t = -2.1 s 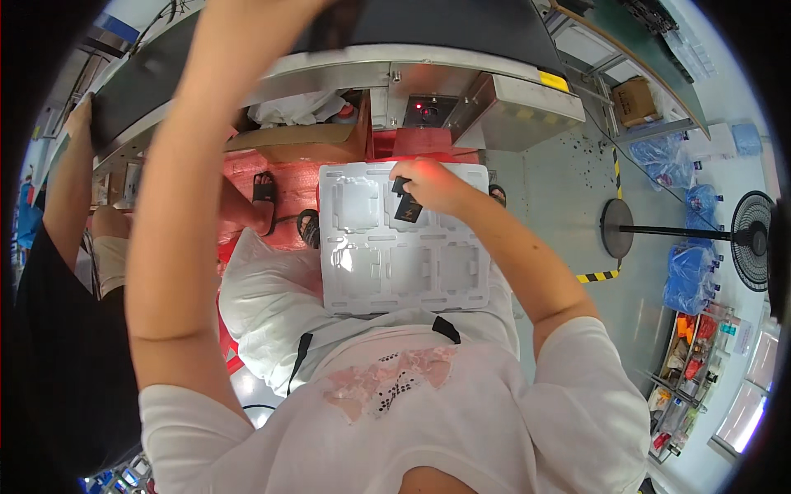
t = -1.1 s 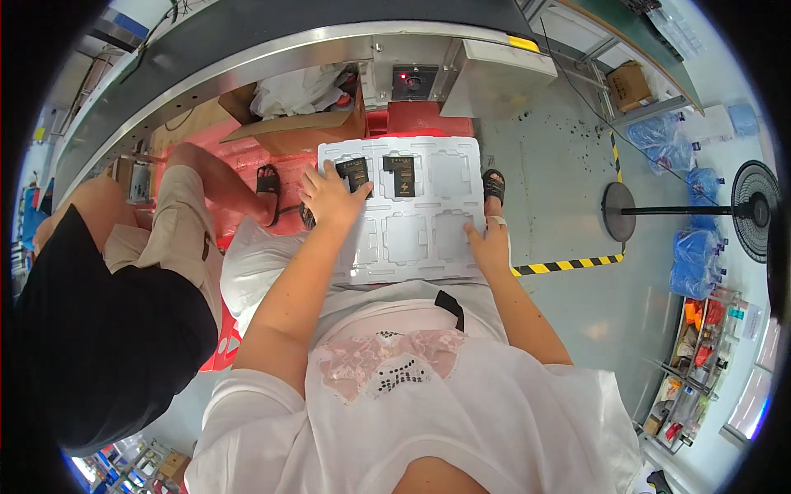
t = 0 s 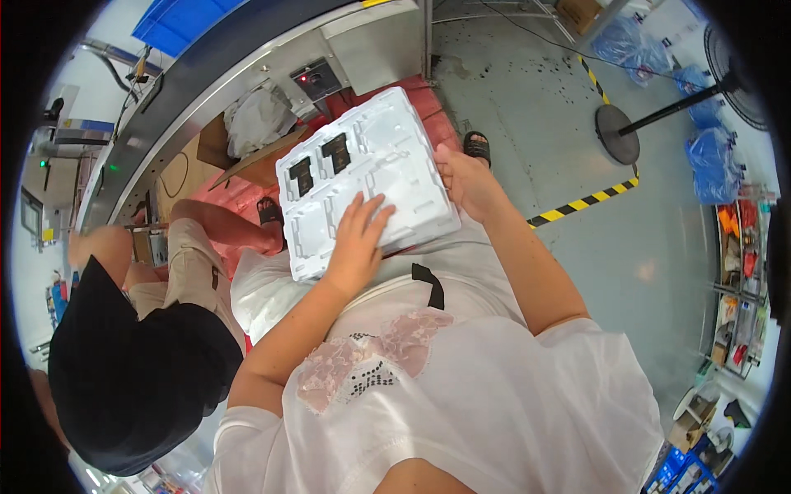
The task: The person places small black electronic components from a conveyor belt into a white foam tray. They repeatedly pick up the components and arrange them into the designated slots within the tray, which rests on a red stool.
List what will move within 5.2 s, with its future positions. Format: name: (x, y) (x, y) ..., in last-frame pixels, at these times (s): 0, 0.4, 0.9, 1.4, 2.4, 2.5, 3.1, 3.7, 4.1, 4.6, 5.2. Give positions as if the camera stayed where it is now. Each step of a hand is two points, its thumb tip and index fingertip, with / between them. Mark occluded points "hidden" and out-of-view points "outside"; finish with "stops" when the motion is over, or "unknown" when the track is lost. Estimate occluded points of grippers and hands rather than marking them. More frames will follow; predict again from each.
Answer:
flat black battery: hidden hidden hidden hidden outside (307, 15) (392, 139) stops
flat black battery: hidden hidden hidden hidden (191, 65) (188, 69) (223, 145) (309, 224) (319, 227) stops
left hand: (371, 247)/(394, 209) (355, 221)/(378, 183) (363, 220)/(384, 184) (376, 234)/(399, 202) (205, 51)/(207, 34) (210, 46)/(210, 29) (252, 138)/(252, 132) (323, 209)/(316, 197) (334, 217)/(293, 207) (319, 237)/(313, 230) (311, 236)/(309, 235)
right hand: (438, 154)/(423, 163) (421, 216)/(420, 180) (435, 201)/(426, 188) (484, 170)/(477, 154) outside outside (406, 137)/(399, 122) (420, 161)/(417, 134) (397, 137)/(395, 119) (439, 143)/(447, 136) (442, 139)/(453, 151)

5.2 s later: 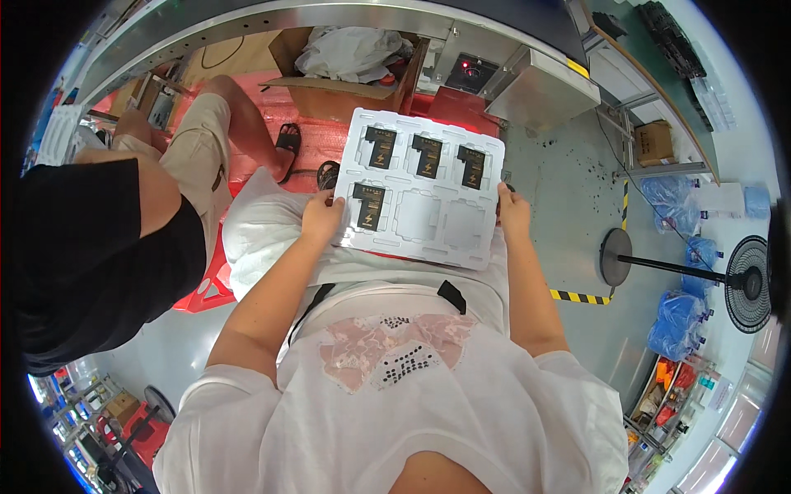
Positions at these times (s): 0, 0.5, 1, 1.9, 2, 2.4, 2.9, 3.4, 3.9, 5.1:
white six-slot tray: (57, 136) (57, 136) (57, 136) (57, 136) (57, 136) (57, 136) (57, 136) (57, 136) (57, 136) (402, 153)
flat black battery: hidden outside outside (461, 228) (458, 227) (460, 222) (458, 222) (458, 222) (458, 222) hidden
flat black battery: hidden outside outside hidden hidden hidden outside (461, 216) (424, 217) hidden
left hand: (340, 198)/(334, 194) (337, 198)/(330, 185) outside outside outside outside outside (448, 194)/(443, 190) (419, 213)/(420, 180) (290, 169)/(306, 165)
right hand: (500, 185)/(499, 199) (494, 197)/(507, 197) outside (466, 225)/(461, 208) (466, 228)/(465, 209) (459, 258)/(457, 234) (457, 253)/(457, 232) (455, 253)/(456, 232) (471, 231)/(475, 207) (432, 269)/(411, 256)

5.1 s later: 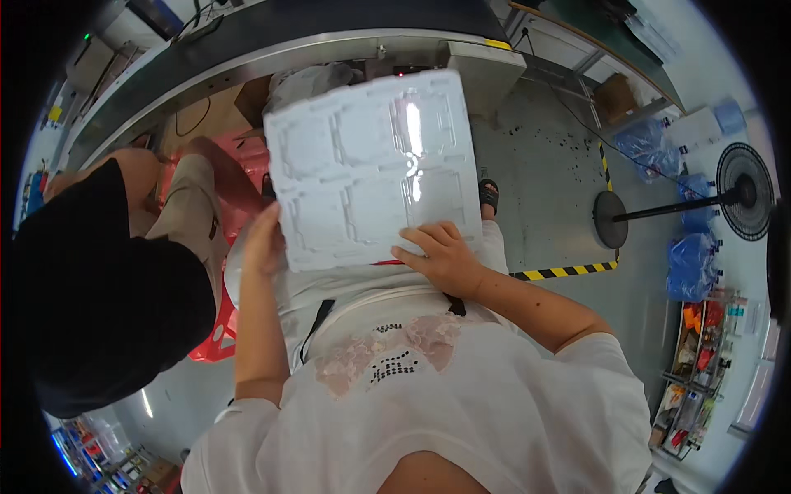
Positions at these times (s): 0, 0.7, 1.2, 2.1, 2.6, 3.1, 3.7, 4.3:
white six-slot tray: (373, 170) (395, 194) stops
flat black battery: hidden (259, 7) (259, 7) outside (355, 130) (358, 167) (350, 164) (358, 162)
left hand: (274, 203)/(288, 198) (320, 209)/(314, 213) (321, 217)/(314, 224) (339, 236)/(325, 238) (337, 233)/(324, 234) (340, 228)/(325, 231) stops
right hand: (419, 262)/(396, 253) (456, 222)/(465, 219) (454, 226)/(466, 233) outside (345, 94)/(331, 93) (360, 156)/(345, 142) (362, 186)/(353, 170) (370, 188)/(364, 176)

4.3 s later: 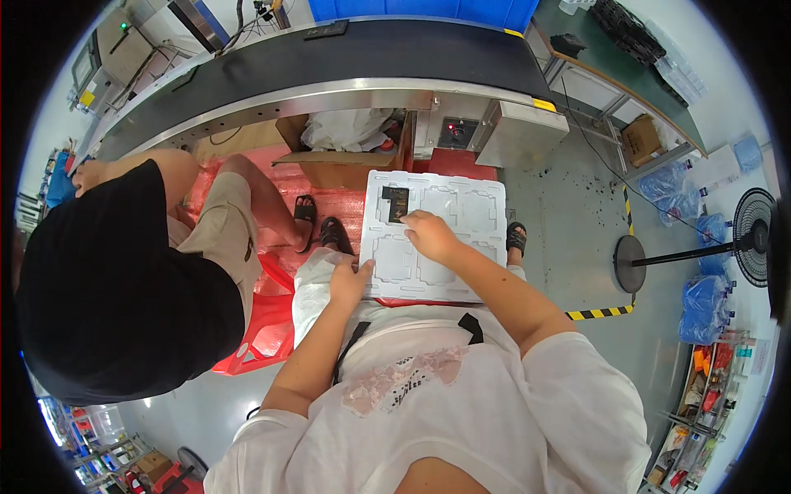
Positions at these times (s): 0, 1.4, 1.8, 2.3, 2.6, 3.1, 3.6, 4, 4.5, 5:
white six-slot tray: (433, 237) (437, 234) (437, 234) (437, 234) (437, 234) (437, 234) (437, 234) (438, 235) (440, 237) (466, 220)
flat black battery: (326, 30) (448, 194) (478, 208) stops
flat black battery: (184, 79) hidden (293, 51) (328, 52) (416, 50) (439, 207) stops
left hand: (371, 263)/(357, 263) (278, 50)/(302, 29) (286, 60)/(317, 34) (328, 48)/(346, 24) (420, 56)/(407, 21) (435, 205)/(418, 193) (436, 267)/(436, 235) (432, 304)/(450, 268) (425, 291)/(446, 265) (440, 263)/(462, 239)
right hand: (408, 232)/(403, 219) (456, 198)/(443, 185) (490, 217)/(480, 201) (484, 243)/(478, 225) (482, 244)/(477, 225) (480, 242)/(475, 224) (491, 248)/(502, 236) (489, 268)/(499, 270) (504, 272)/(500, 275) (473, 301)/(475, 281)

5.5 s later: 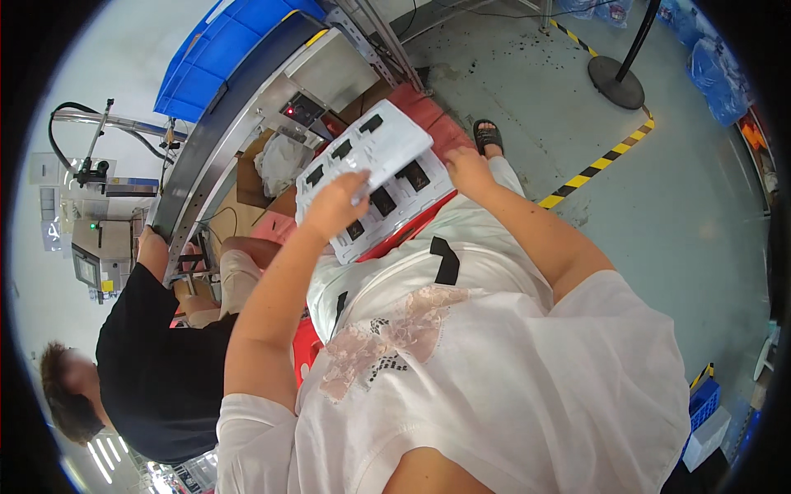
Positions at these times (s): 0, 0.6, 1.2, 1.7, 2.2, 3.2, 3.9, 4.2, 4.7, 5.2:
white six-slot tray: (361, 154) (371, 179) (377, 184) (377, 184) (375, 177) (348, 157) (363, 184) (378, 185) (382, 181) (378, 177)
flat black battery: hidden (238, 58) (259, 40) (309, 184) (342, 216) (292, 221) stops
flat black battery: hidden hidden hidden hidden hidden hidden (224, 62) (235, 93) (265, 160) (335, 203)
left hand: (364, 200)/(368, 172) (402, 233)/(409, 207) (407, 239)/(413, 215) (355, 243)/(337, 230) (338, 241)/(348, 244) (347, 233)/(333, 216) (348, 264)/(340, 251) (353, 248)/(333, 245) (355, 244)/(347, 250) (352, 239)/(343, 246)
right hand: (449, 166)/(449, 160) (333, 11)/(337, 9) (276, 27)/(284, 15) (331, 181)/(323, 170) (366, 202)/(362, 193) (351, 202)/(324, 195) (243, 63)/(253, 55) (291, 22)/(312, 3) (310, 135)/(305, 128) (405, 206)/(385, 192)

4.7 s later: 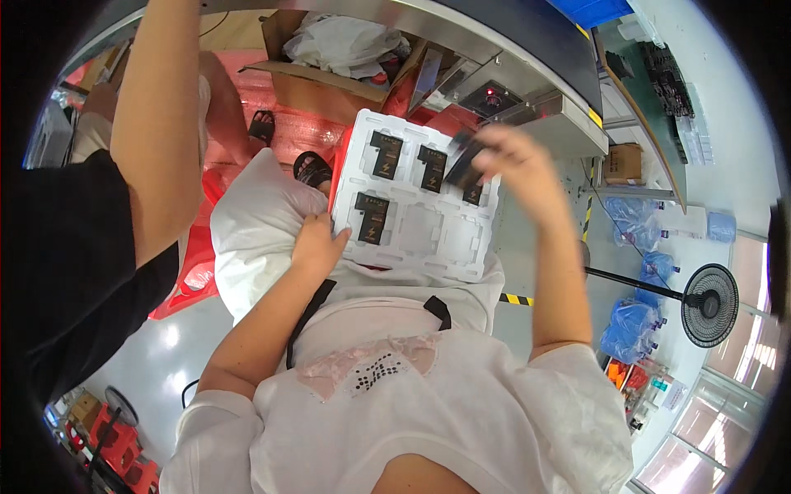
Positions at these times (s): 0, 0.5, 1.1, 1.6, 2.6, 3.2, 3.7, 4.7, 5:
white six-slot tray: (415, 198) (417, 191) (433, 168) (444, 156) (453, 153) (416, 194) (412, 194) stops
flat black battery: (465, 161) (419, 226) (413, 232) stops
flat black battery: hidden hidden hidden hidden hidden hidden outside (590, 64) (533, 124)
left hand: (347, 233)/(328, 224) (348, 226)/(327, 215) (334, 168)/(347, 175) (373, 243)/(378, 211) (390, 227)/(391, 196) (334, 181)/(340, 195) (339, 201)/(331, 189) (338, 210)/(324, 221) (337, 209)/(322, 220)
right hand: (481, 159)/(478, 137) (421, 253)/(420, 226) (462, 240)/(448, 207) (476, 232)/(464, 198) (482, 227)/(476, 199) (414, 269)/(403, 248) (470, 233)/(486, 229) (589, 75)/(608, 75) (557, 145)/(555, 121)

